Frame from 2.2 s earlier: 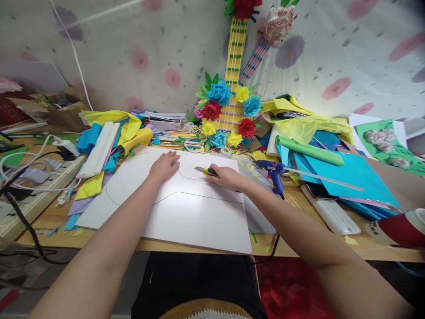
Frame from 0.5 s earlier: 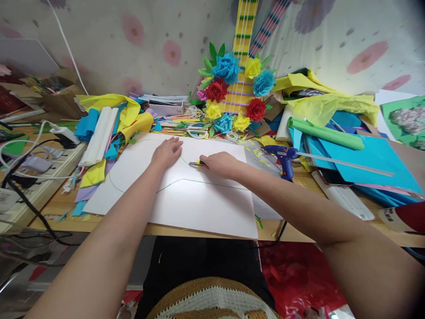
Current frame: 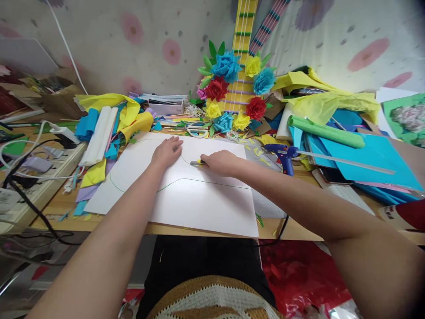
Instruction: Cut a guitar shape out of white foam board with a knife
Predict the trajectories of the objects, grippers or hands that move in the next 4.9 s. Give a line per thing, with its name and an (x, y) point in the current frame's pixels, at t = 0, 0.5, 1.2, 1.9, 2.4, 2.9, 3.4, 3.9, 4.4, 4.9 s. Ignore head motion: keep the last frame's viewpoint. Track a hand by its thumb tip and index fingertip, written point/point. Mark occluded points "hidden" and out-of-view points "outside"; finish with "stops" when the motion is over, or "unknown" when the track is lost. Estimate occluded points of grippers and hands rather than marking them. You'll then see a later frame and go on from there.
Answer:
yellow and black utility knife: (201, 162) (202, 162) (204, 162) (205, 163) (207, 163) (211, 164) (215, 164) (218, 165) (221, 166) (222, 166)
right hand: (201, 166)/(205, 163) (203, 165)/(205, 161) (206, 166)/(208, 163) (208, 166)/(210, 164) (209, 167)/(211, 164) (213, 168)/(215, 165) (217, 168)/(220, 166) (220, 169)/(222, 166) (224, 169)/(225, 167) (225, 169)/(226, 166)

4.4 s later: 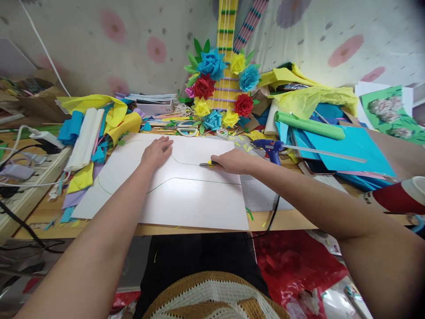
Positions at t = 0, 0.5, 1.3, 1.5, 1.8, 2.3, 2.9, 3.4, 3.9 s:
yellow and black utility knife: (211, 164) (212, 164) (208, 158) (209, 157) (210, 157) (214, 158) (217, 158) (220, 159) (225, 160)
white foam board with guitar outline: (169, 183) (168, 181) (164, 172) stops
right hand: (214, 167)/(216, 165) (215, 167)/(217, 164) (210, 161)/(211, 156) (211, 161)/(212, 157) (212, 161)/(213, 157) (217, 161)/(217, 157) (221, 162)/(222, 158) (223, 162)/(224, 158) (228, 163)/(229, 159)

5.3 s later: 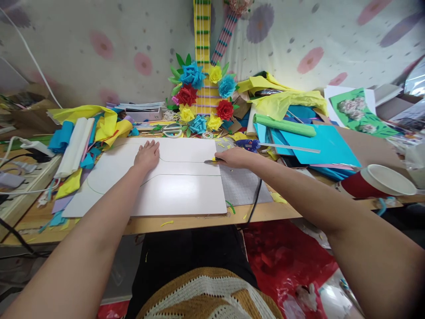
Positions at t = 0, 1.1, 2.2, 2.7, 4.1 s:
yellow and black utility knife: (214, 159) (209, 164) (214, 164) (216, 165) (224, 166)
white foam board with guitar outline: (155, 175) (140, 176) stops
right hand: (218, 163)/(219, 161) (211, 167)/(213, 164) (216, 168)/(218, 165) (219, 168)/(220, 166) (227, 169)/(228, 167)

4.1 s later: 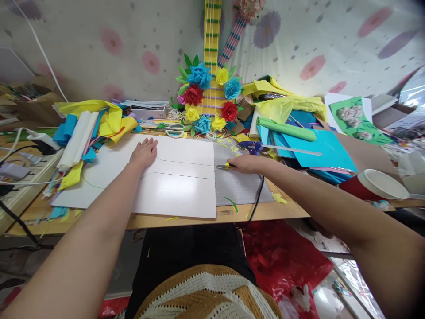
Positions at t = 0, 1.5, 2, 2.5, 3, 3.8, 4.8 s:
yellow and black utility knife: (227, 166) (167, 159) (165, 158) (161, 158) (162, 159) (163, 158) (168, 158)
right hand: (231, 169)/(230, 167) (168, 162)/(170, 158) (167, 161)/(168, 159) (167, 160)/(166, 159) (167, 160)/(167, 158) (167, 159)/(167, 159) (171, 159)/(171, 157)

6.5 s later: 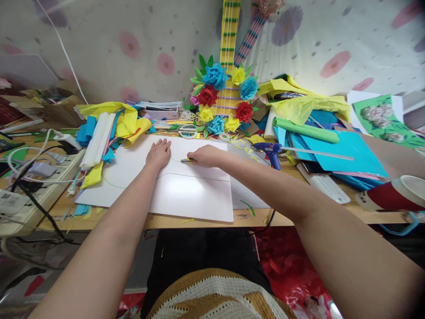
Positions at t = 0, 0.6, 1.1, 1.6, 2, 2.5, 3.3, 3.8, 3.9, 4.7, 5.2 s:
yellow and black utility knife: (189, 159) (192, 160) (194, 160) (197, 161) (199, 160) (200, 160) (203, 161) (204, 161) (205, 161) (209, 162) (211, 162)
right hand: (193, 163)/(191, 159) (195, 163)/(194, 159) (197, 163)/(197, 159) (201, 164)/(199, 160) (202, 163)/(201, 160) (204, 164)/(201, 160) (207, 164)/(204, 161) (209, 164)/(207, 161) (209, 164)/(207, 161) (213, 164)/(210, 161) (215, 165)/(213, 162)

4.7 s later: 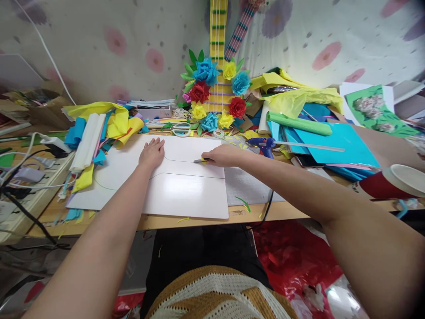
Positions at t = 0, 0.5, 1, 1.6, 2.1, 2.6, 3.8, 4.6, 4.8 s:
yellow and black utility knife: (203, 159) (206, 160) (208, 160) (212, 160) (215, 161) (218, 161) (234, 163) (235, 153) (233, 151)
right hand: (207, 162)/(204, 159) (209, 163)/(207, 159) (212, 163)/(210, 159) (215, 163)/(213, 160) (219, 164)/(217, 160) (222, 163)/(220, 161) (239, 165)/(236, 163) (241, 156)/(239, 150) (234, 155)/(237, 149)

